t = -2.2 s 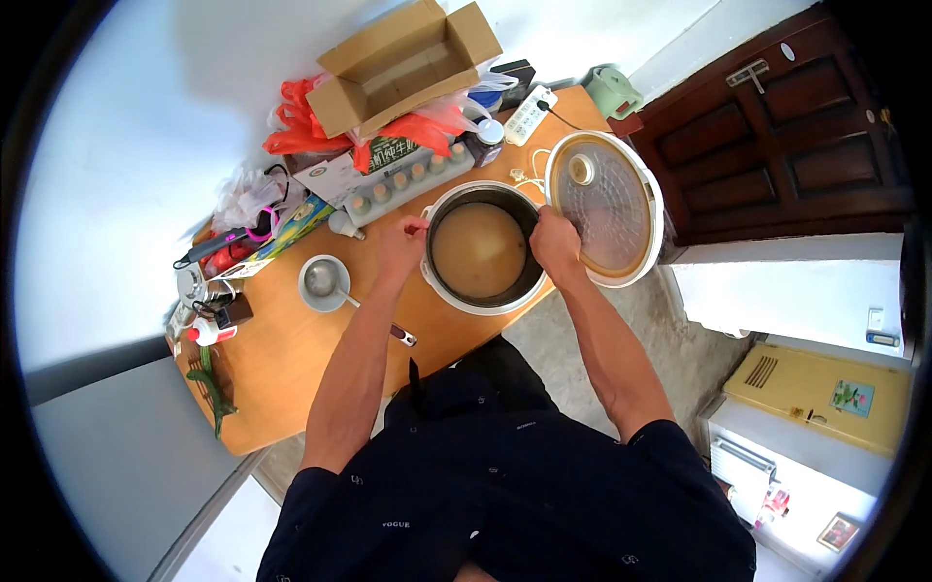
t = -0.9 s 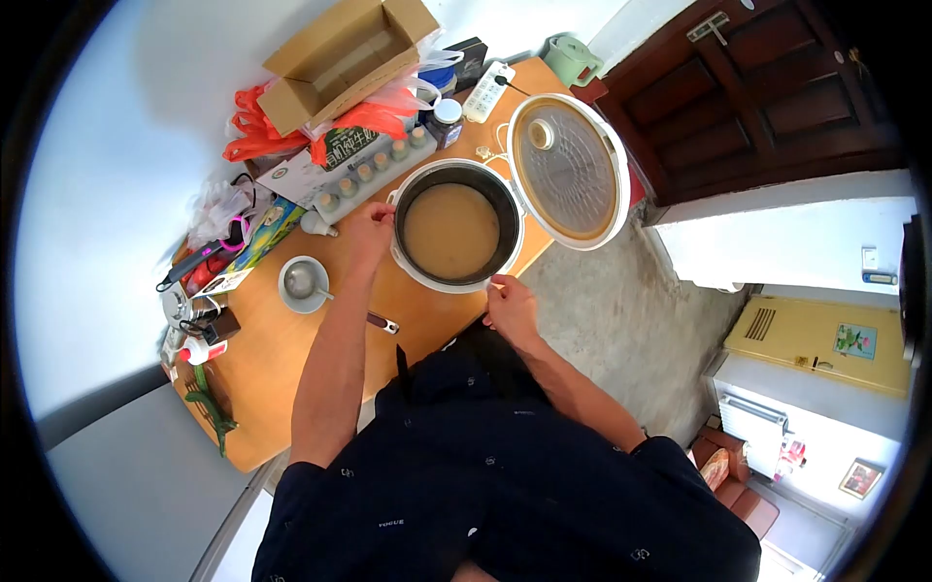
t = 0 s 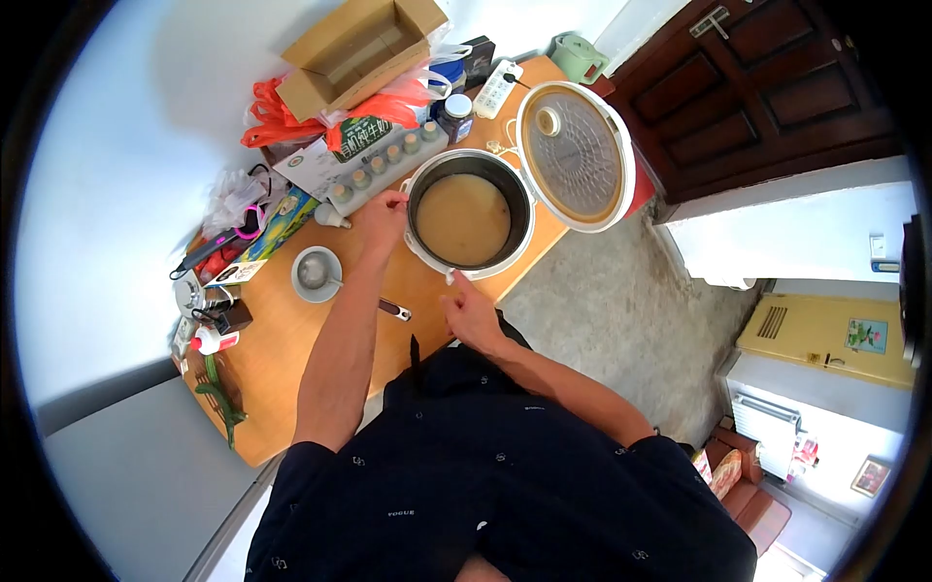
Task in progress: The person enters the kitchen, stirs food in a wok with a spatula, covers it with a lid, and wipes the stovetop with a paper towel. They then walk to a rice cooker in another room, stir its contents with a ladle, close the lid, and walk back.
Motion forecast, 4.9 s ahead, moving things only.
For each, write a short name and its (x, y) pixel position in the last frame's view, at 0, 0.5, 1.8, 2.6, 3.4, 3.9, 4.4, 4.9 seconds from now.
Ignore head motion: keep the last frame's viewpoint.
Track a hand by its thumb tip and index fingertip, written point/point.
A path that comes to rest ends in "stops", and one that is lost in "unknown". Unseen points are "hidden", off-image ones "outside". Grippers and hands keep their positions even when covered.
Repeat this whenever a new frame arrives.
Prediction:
small white paper towel: (450, 276) (412, 253) (410, 246) (395, 249) (403, 204) (408, 182) (415, 176) (462, 147)
left hand: (401, 203)/(404, 199) (400, 206)/(402, 200) (420, 247)/(412, 244) (385, 247)/(381, 246) (404, 207)/(402, 199) (409, 183)/(403, 178) (413, 178)/(413, 174) (457, 142)/(448, 138)
right hand: (447, 297)/(458, 270) (411, 284)/(421, 248) (465, 276)/(468, 270) (464, 272)/(469, 268) (464, 271)/(468, 266) (465, 272)/(468, 268) (464, 272)/(469, 267) (507, 295)/(512, 275)

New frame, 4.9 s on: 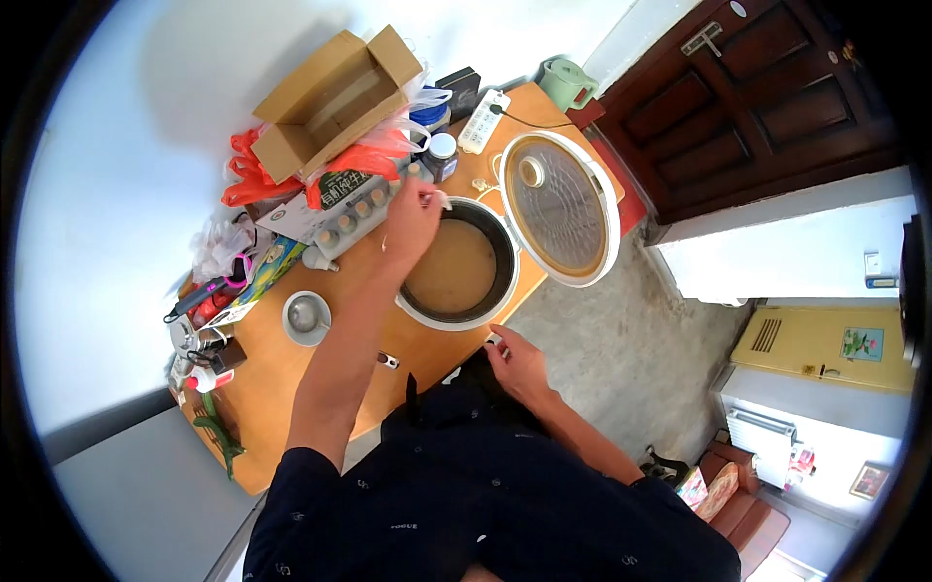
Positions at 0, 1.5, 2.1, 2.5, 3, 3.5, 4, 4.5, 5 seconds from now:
small white paper towel: (443, 201) (558, 171) (595, 242) (569, 169) (569, 230) (532, 210) (520, 208) hidden hidden
left hand: (438, 196)/(429, 192) (556, 179)/(551, 176) (588, 248)/(584, 239) (568, 179)/(562, 169) (565, 234)/(563, 228) (531, 214)/(527, 211) (519, 211)/(515, 209) (554, 262)/(548, 263) (564, 272)/(565, 269)
right hand: (491, 349)/(495, 328) (621, 186)/(602, 178) (617, 184)/(599, 175) stops

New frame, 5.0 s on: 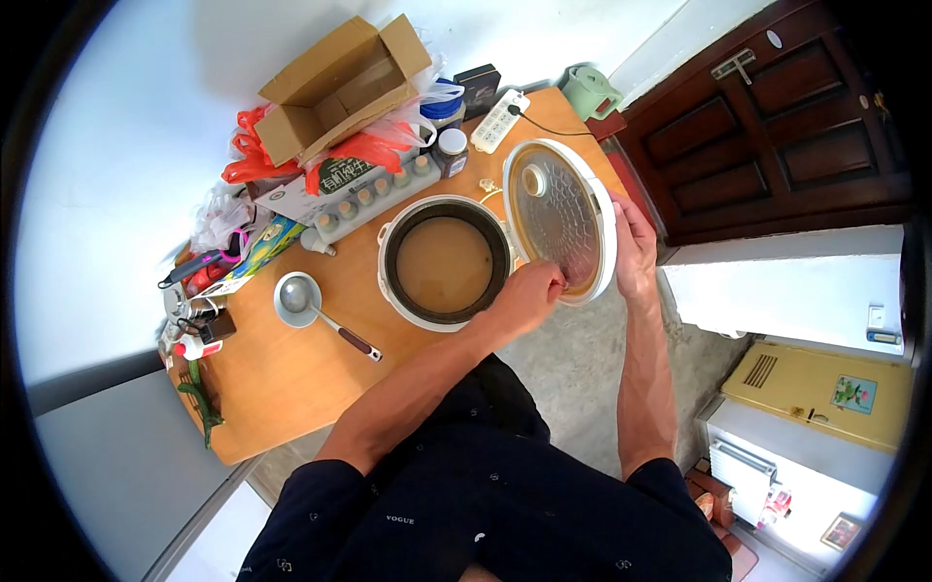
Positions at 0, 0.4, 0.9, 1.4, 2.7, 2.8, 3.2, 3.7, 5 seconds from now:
small white paper towel: hidden hidden (404, 356) (331, 387) (567, 456) (603, 464) (654, 485) (703, 478) (793, 408)
white rice cooker lid: (561, 221) (560, 220) (463, 256) (441, 263) (462, 275) (462, 275) (462, 275) hidden hidden
left hand: (557, 287)/(558, 284) (575, 284)/(572, 280) (401, 362)/(402, 357) (327, 392)/(327, 387) (560, 459)/(564, 453) (598, 467)/(602, 461) (654, 483)/(656, 481) (704, 476)/(703, 476) (785, 366)/(784, 360)
right hand: (617, 205)/(600, 193) (616, 202)/(598, 189) (457, 268)/(465, 236) (409, 293)/(416, 267) (567, 480)/(563, 465) (594, 487)/(590, 473) (656, 503)/(656, 491) (705, 482)/(701, 477) (794, 411)/(791, 410)

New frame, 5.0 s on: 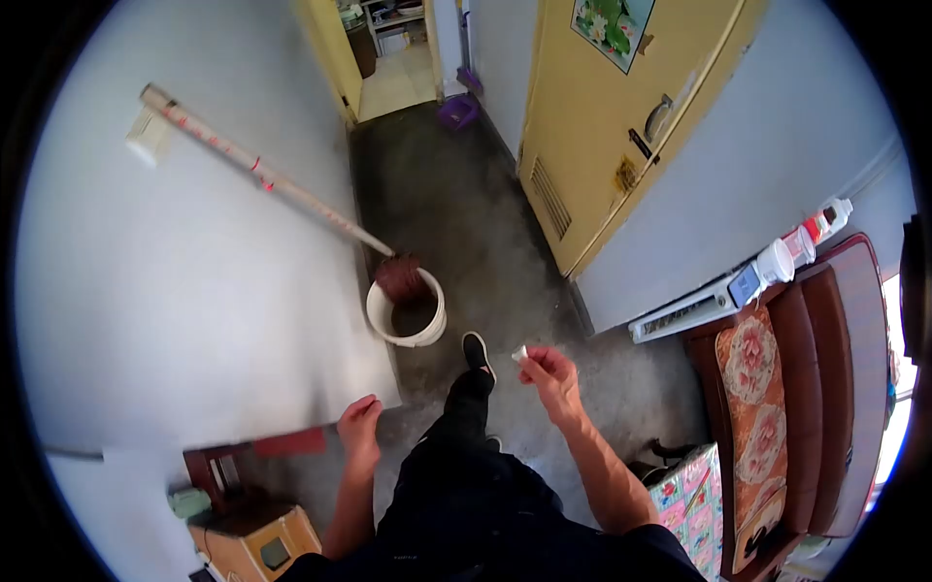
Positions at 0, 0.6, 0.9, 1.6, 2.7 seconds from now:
small white paper towel: (520, 355) (580, 215) (538, 122) (453, 51) (388, 5)
left hand: (378, 406)/(372, 397) (405, 171)/(397, 180) (386, 256)/(379, 254) (358, 116)/(356, 121) (354, 72)/(355, 72)
right hand: (527, 360)/(525, 357) (587, 213)/(586, 217) (542, 118)/(541, 122) (454, 47)/(456, 50) (387, 4)/(388, 6)

